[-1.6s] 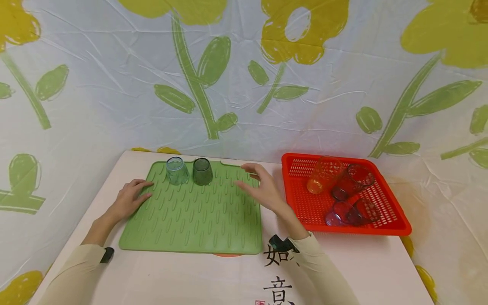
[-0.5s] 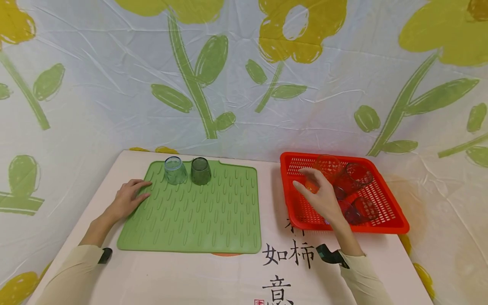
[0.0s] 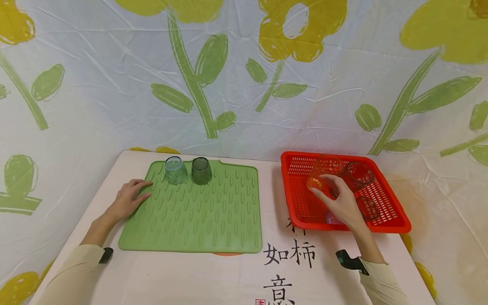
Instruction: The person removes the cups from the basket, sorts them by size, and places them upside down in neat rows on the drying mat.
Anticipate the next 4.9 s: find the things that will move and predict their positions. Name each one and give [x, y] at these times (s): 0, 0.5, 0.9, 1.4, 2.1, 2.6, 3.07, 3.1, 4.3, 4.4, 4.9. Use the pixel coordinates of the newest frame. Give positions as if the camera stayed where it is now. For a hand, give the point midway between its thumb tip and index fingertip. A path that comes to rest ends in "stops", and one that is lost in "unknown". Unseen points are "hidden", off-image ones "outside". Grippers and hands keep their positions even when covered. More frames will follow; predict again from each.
small blue glass cup: [332, 219] [332, 219] [339, 212] [332, 210] [335, 198] [326, 192] [309, 188] [307, 188] [260, 192] [256, 193] [244, 194]
left hand: [150, 190] [150, 190] [150, 190] [150, 190] [149, 189] [154, 185] [169, 185] [170, 185] [219, 191] [225, 193] [236, 198]
right hand: [319, 185] [332, 198] [332, 208] [332, 210] [331, 197] [324, 189] [308, 185] [307, 185] [258, 191] [254, 192] [239, 193]

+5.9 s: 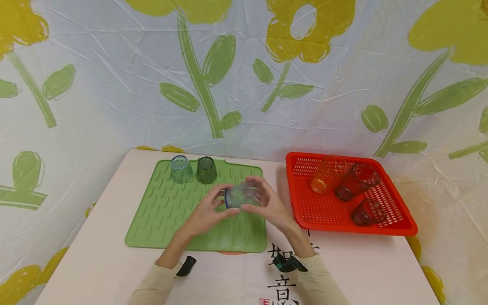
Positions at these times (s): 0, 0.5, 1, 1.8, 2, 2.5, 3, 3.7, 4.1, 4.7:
small blue glass cup: [242, 196] [241, 197] [240, 199] [239, 189] [238, 185] [238, 172] [237, 166] [231, 168] [229, 169] [229, 172]
left hand: [237, 199] [235, 197] [245, 199] [229, 191] [223, 190] [203, 190] [186, 188] [163, 189] [158, 191] [154, 191]
right hand: [245, 193] [242, 200] [235, 202] [232, 190] [232, 185] [232, 171] [233, 163] [227, 165] [227, 166] [226, 170]

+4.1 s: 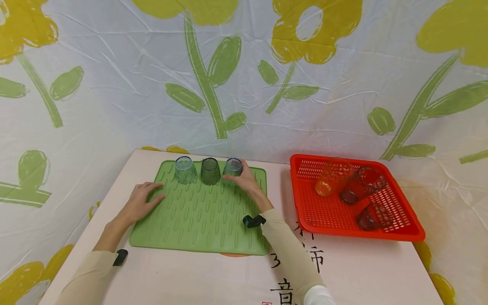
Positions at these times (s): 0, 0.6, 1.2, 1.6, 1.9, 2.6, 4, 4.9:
right hand: [231, 167] [230, 171] [235, 171] [241, 169] [246, 168] [271, 177] [343, 192] [377, 211]

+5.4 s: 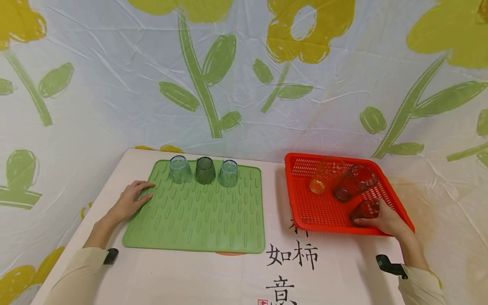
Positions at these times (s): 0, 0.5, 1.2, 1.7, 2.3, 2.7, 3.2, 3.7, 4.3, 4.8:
small dark gray glass cup: [367, 212] [368, 209] [367, 201] [353, 195] [332, 189] [317, 186] [296, 186] [280, 188] [264, 189] [253, 192]
left hand: [152, 191] [152, 191] [152, 192] [152, 191] [165, 184] [179, 183] [201, 183] [219, 185] [239, 194] [246, 198]
right hand: [367, 211] [367, 208] [363, 199] [349, 193] [327, 185] [312, 182] [292, 182] [275, 184] [258, 188] [248, 190]

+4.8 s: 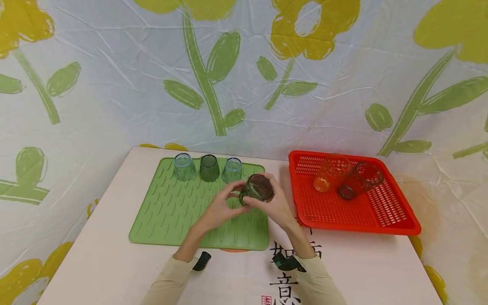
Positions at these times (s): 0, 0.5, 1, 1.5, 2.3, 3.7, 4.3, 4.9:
small dark gray glass cup: [257, 190] [255, 193] [253, 197] [248, 199] [252, 194] [258, 172] stops
left hand: [250, 196] [250, 199] [246, 196] [254, 198] [245, 192] [194, 186] [176, 186] [163, 188]
right hand: [252, 188] [253, 190] [254, 199] [246, 204] [245, 195] [254, 170] stops

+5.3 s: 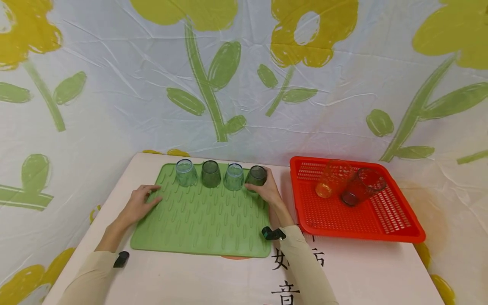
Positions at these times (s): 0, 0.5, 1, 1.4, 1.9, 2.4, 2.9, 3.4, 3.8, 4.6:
tall amber glass cup: [332, 179] [332, 179] [332, 179] [332, 179] [332, 179] [331, 179] [325, 181] [323, 180] [326, 182] [322, 176]
right hand: [254, 176] [261, 175] [276, 166] [304, 161] [332, 162] [338, 170] [332, 171] [332, 174] [328, 171] [327, 165]

